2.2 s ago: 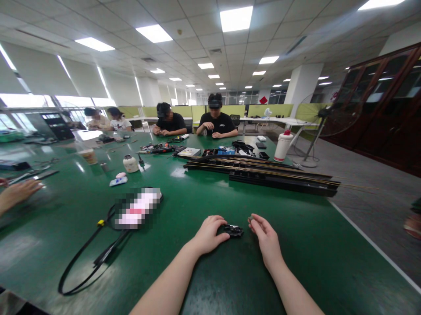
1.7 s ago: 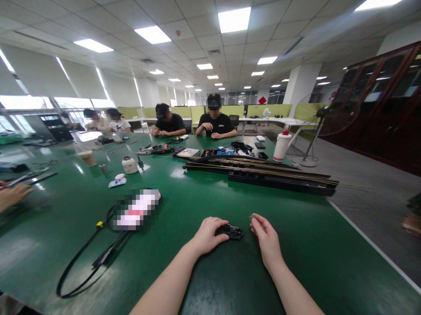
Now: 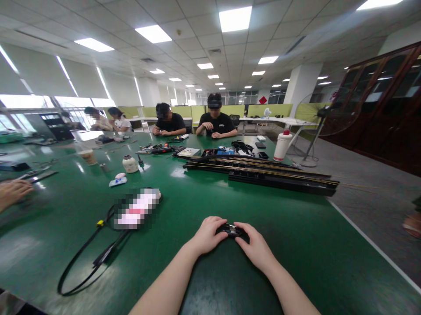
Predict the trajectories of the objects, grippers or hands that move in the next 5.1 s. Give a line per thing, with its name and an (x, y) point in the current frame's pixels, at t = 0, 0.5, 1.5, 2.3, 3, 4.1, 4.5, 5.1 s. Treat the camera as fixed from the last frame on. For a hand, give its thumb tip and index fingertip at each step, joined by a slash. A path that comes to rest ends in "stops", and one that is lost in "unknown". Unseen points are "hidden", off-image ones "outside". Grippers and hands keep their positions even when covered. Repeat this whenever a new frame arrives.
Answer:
small metal clip: (233, 228) (233, 229) (233, 228) (248, 218) (252, 217) (247, 217) (237, 223) (231, 227)
right hand: (239, 238)/(233, 225) (237, 238)/(233, 226) (237, 232)/(235, 227) (248, 220)/(249, 216) (253, 218)/(255, 214) (247, 220)/(249, 216) (238, 227)/(238, 220) (234, 234)/(231, 228)

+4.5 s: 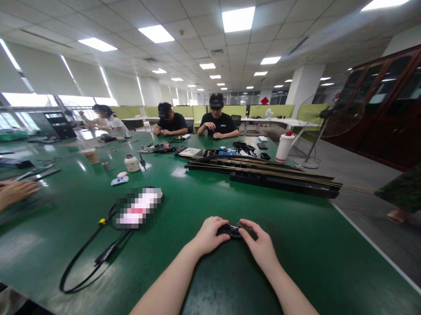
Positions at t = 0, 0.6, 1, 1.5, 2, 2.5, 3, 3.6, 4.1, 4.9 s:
small metal clip: (239, 224) (233, 228) (233, 230) (235, 231) (234, 230) (235, 230) (234, 230) (234, 229) (243, 222) (251, 219)
right hand: (240, 228)/(240, 221) (236, 235)/(233, 229) (236, 239)/(232, 230) (239, 241)/(234, 225) (239, 240)/(234, 225) (236, 237)/(234, 226) (236, 238)/(233, 231) (237, 235)/(234, 229) (243, 225)/(243, 220) (251, 221)/(252, 217)

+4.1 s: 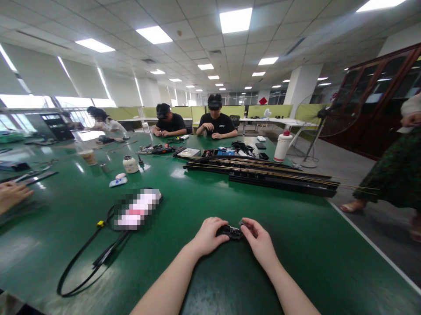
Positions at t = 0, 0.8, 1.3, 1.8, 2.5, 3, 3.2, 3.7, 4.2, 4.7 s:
small metal clip: (241, 222) (249, 219) (250, 219) (250, 219) (249, 218) (249, 218) (248, 218) (245, 220) (243, 221) (240, 223)
right hand: (241, 225)/(241, 221) (249, 221)/(251, 217) (249, 221)/(251, 217) (249, 222)/(252, 216) (249, 221)/(251, 217) (249, 221)/(250, 217) (249, 221)/(250, 216) (245, 223)/(247, 217) (243, 224)/(245, 218) (241, 227)/(240, 220)

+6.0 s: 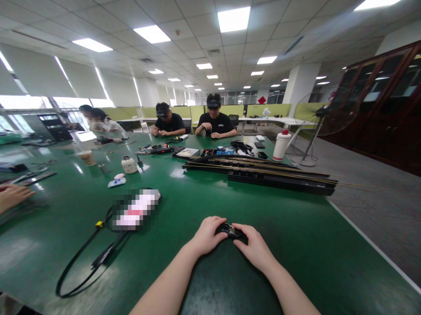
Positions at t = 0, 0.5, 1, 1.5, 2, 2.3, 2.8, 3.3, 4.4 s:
small metal clip: (232, 229) (233, 229) (233, 229) (232, 229) (232, 229) (232, 229) (232, 229) (230, 229) (244, 218)
right hand: (237, 241)/(232, 226) (236, 239)/(232, 225) (236, 238)/(232, 226) (236, 238)/(232, 226) (236, 238)/(232, 226) (235, 238)/(231, 226) (234, 237)/(231, 227) (233, 237)/(230, 231) (244, 221)/(244, 215)

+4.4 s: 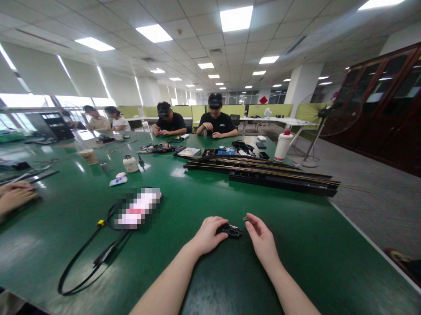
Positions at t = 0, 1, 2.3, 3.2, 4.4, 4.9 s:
small metal clip: (245, 219) (249, 216) (250, 216) (245, 218) (231, 229) (233, 229)
right hand: (246, 222)/(246, 215) (250, 219)/(250, 213) (251, 218)/(251, 214) (246, 221)/(246, 216) (234, 237)/(230, 232) (237, 238)/(233, 223)

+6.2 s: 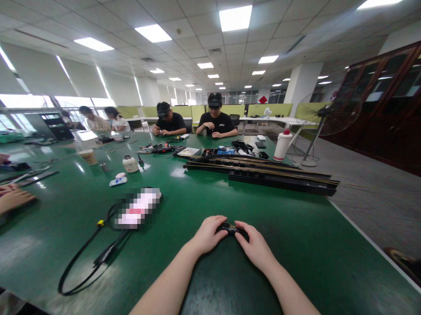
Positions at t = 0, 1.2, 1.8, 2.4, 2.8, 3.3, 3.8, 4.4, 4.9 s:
small metal clip: (233, 227) (233, 228) (232, 228) (233, 227) (241, 221) (247, 218) (251, 217) stops
right hand: (238, 233)/(234, 223) (237, 234)/(234, 224) (235, 235)/(232, 230) (237, 232)/(234, 227) (242, 224)/(242, 220) (248, 219)/(248, 215) (254, 218)/(252, 214) stops

